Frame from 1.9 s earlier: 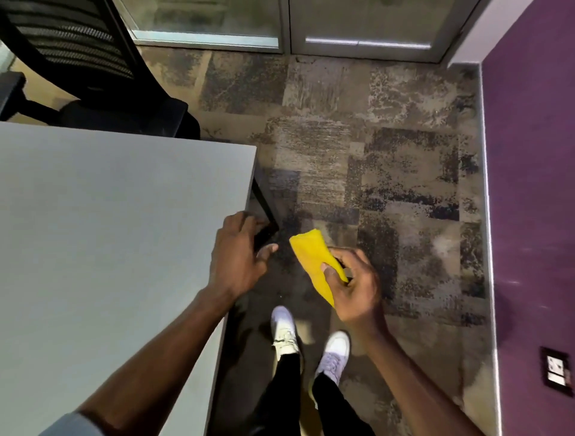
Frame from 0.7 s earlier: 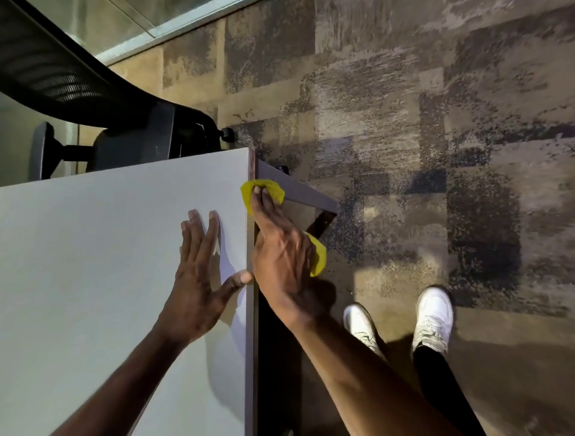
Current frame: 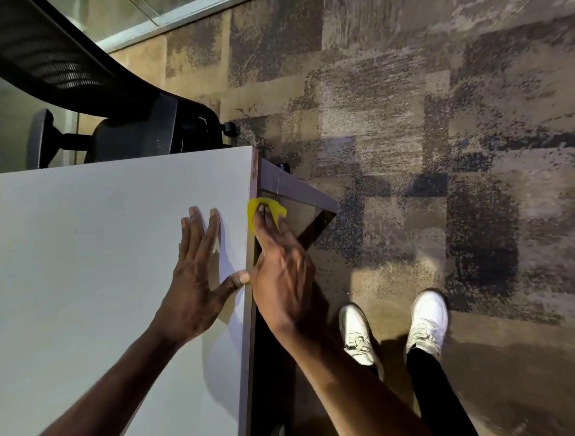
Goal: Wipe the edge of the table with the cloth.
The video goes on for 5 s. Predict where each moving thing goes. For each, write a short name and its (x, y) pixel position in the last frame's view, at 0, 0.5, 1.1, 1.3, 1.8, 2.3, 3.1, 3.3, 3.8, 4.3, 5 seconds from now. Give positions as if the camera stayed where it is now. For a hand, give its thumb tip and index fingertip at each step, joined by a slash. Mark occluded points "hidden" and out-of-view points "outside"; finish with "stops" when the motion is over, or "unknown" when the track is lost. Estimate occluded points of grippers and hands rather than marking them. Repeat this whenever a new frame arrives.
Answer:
yellow cloth: (272, 212) (279, 181) (304, 223) (279, 163) (298, 187) (294, 202) (273, 151) (279, 168) (246, 132) (249, 148) (268, 111)
left hand: (250, 271)/(212, 211) (250, 269)/(213, 211) (249, 267)/(212, 214) (251, 265)/(212, 211) (245, 265)/(211, 213) (244, 266)/(208, 211) (233, 182)/(194, 193) (235, 175)/(186, 189) (238, 177)/(182, 191) stops
right hand: (254, 255)/(262, 205) (276, 208)/(267, 165) (276, 223)/(261, 190) (283, 189)/(271, 146) (275, 203)/(261, 158) (270, 215)/(253, 170) (289, 199)/(262, 151) (297, 179)/(265, 146) (297, 146)/(247, 131) (288, 151)/(240, 136) (280, 135)/(229, 143)

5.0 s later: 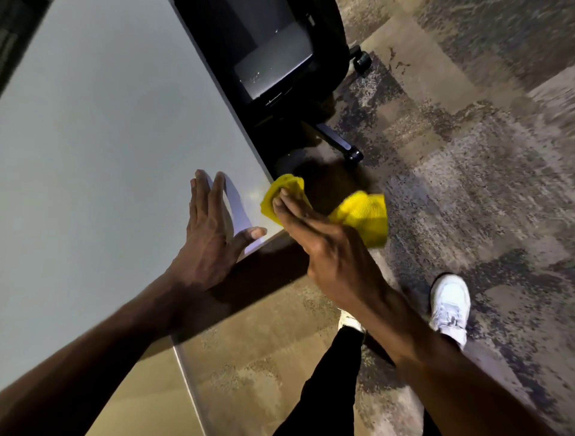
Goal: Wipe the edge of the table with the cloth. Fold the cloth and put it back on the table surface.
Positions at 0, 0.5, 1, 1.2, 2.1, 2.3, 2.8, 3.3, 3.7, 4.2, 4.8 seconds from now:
yellow cloth: (340, 212) (344, 239) (327, 219) (298, 208) (284, 188) (265, 156) (292, 232) (255, 255) (193, 299) (138, 399) outside
left hand: (262, 227)/(218, 174) (262, 229)/(219, 173) (260, 228)/(218, 173) (263, 227)/(219, 173) (266, 224)/(218, 171) (264, 224)/(217, 170) (261, 225)/(214, 170) (194, 254)/(182, 211) (173, 271)/(175, 235) (105, 391)/(120, 365) outside
right hand: (321, 244)/(281, 199) (340, 266)/(296, 216) (325, 250)/(283, 197) (326, 256)/(289, 204) (307, 217)/(274, 170) (280, 171)/(251, 129) (316, 272)/(294, 211) (251, 283)/(272, 239) (192, 330)/(199, 283) (166, 400)/(133, 364) outside

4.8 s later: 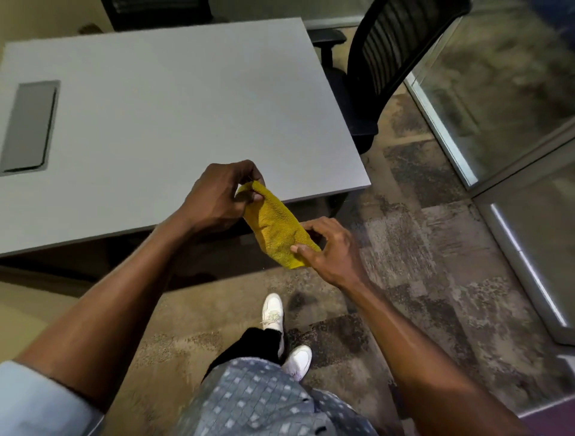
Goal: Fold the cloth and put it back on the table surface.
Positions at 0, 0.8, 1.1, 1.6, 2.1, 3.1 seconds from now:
yellow cloth: (277, 227) (164, 177) (125, 149) (114, 110) (85, 97) (75, 114)
left hand: (257, 195)/(262, 188) (117, 161)/(110, 162) (76, 144)/(71, 142) (73, 120)/(67, 112) (51, 119)/(48, 111) (60, 137)/(51, 120)
right hand: (296, 247)/(300, 229) (209, 177)/(206, 162) (167, 147)/(163, 137) (160, 110)/(151, 103) (132, 94)/(123, 91) (99, 120)/(97, 110)

